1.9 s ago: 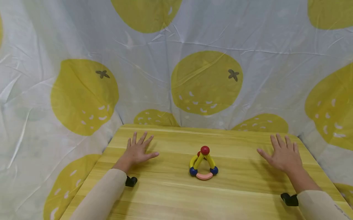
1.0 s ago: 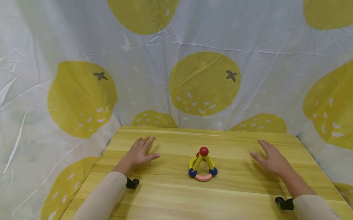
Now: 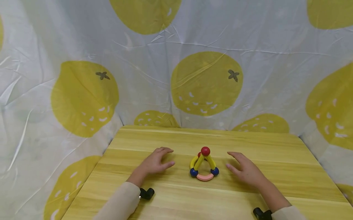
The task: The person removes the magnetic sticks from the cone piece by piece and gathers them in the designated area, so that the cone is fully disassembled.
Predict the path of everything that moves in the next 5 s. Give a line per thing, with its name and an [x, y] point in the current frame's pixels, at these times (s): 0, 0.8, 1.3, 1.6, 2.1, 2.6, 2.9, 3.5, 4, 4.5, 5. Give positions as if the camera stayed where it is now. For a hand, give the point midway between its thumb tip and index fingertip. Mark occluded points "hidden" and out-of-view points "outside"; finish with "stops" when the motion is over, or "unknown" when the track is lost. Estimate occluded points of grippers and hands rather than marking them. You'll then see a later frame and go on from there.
red magnetic ball: [206, 151] [206, 151] [204, 154] [205, 156] [208, 159] [208, 161] [208, 161] [207, 162] stops
straight yellow magnetic stick: [211, 162] [211, 162] [208, 167] [208, 168] [211, 171] [212, 172] [212, 173] stops
straight yellow magnetic stick: [199, 162] [199, 162] [197, 163] [197, 164] [200, 167] stops
ring of curved magnetic sticks and balls: [204, 169] [204, 169] [201, 172] [202, 173] [204, 176] [205, 178] stops
left hand: [170, 157] [186, 166] [190, 171] [191, 171] [193, 174] [193, 172] [194, 164] [205, 161] [207, 164] stops
right hand: [224, 159] [210, 169] [206, 174] [205, 168] [202, 168] [201, 169] [200, 170] stops

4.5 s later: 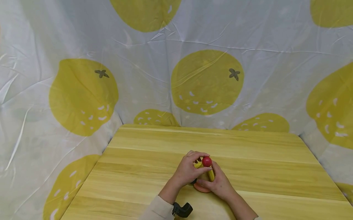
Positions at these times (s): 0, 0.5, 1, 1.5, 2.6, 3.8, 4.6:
red magnetic ball: [207, 161] [206, 162] [205, 162] [201, 158] [184, 151] [175, 155] [177, 154]
left hand: [207, 164] [207, 164] [206, 165] [201, 161] [184, 152] [173, 155] [174, 155]

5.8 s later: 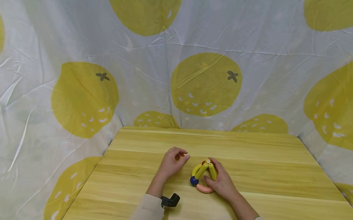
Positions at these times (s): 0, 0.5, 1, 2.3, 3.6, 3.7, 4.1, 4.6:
straight yellow magnetic stick: [213, 172] [216, 168] [217, 168] [221, 164] [213, 173] stops
straight yellow magnetic stick: hidden [212, 160] [213, 159] [215, 157] [199, 169] [197, 168] [188, 167] [183, 172]
straight yellow magnetic stick: [202, 170] [205, 165] [202, 164] [192, 176] [206, 212] [207, 212] [211, 211] [213, 211]
ring of curved magnetic sticks and balls: [205, 178] [209, 176] [210, 175] [213, 172] [207, 185] stops
left hand: [185, 156] [203, 169] [201, 166] [187, 178] [198, 170] [196, 169] [184, 168] [177, 173]
right hand: [203, 168] [208, 165] [208, 164] [214, 163] [205, 176] stops

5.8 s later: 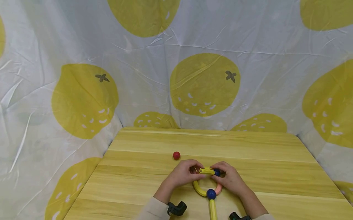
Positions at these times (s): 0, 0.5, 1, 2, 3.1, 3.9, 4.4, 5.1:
straight yellow magnetic stick: [207, 172] [205, 172] [202, 172] [179, 164] stops
straight yellow magnetic stick: hidden hidden [189, 180] [183, 180] [184, 179] [191, 174] [192, 175] [194, 173]
straight yellow magnetic stick: [213, 210] [217, 210] [221, 211] [222, 210] [222, 210] [228, 208] stops
ring of curved magnetic sticks and balls: [208, 183] [210, 184] [211, 184] [211, 184] [211, 184] [217, 180] stops
left hand: [201, 174] [197, 173] [193, 171] [170, 165] [169, 165] [182, 175] [183, 176] [186, 175]
right hand: [207, 173] [209, 174] [210, 174] [210, 173] [210, 173] [217, 171] [213, 172] [203, 177]

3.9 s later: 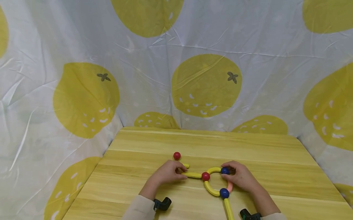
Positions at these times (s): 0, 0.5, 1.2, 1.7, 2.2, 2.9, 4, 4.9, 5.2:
straight yellow magnetic stick: [192, 175] [192, 175] [195, 174] [195, 175] [195, 176] [189, 173] [180, 169] stops
straight yellow magnetic stick: [228, 209] [230, 209] [229, 210] [229, 210] [229, 210] [233, 209] [206, 196] [202, 188] [200, 184]
ring of curved magnetic sticks and balls: [218, 182] [219, 181] [220, 182] [220, 183] [221, 183] [228, 181] [228, 183] [225, 182] [225, 183]
left hand: [183, 176] [184, 176] [186, 175] [187, 176] [186, 176] [179, 173] [170, 171] [190, 185] [191, 188]
right hand: [218, 172] [213, 173] [204, 177] [204, 177] [205, 176] [213, 173] [219, 169] [210, 186] [209, 185]

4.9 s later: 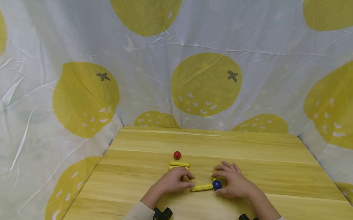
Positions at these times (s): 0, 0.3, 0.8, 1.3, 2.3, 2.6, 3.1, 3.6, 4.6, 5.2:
straight yellow magnetic stick: [202, 188] [200, 184] [197, 181] [195, 182] [179, 174] stops
ring of curved magnetic sticks and balls: [225, 182] [225, 182] [224, 182] [225, 181] [227, 181] [227, 181] [224, 183] [224, 186] [217, 191] [217, 191]
left hand: [190, 184] [191, 187] [188, 182] [187, 183] [168, 175] [168, 175] [168, 173] [184, 179] [205, 185] [204, 185]
right hand: [210, 185] [209, 184] [205, 184] [207, 183] [209, 182] [208, 182] [205, 179] [214, 175] [209, 179] [210, 179]

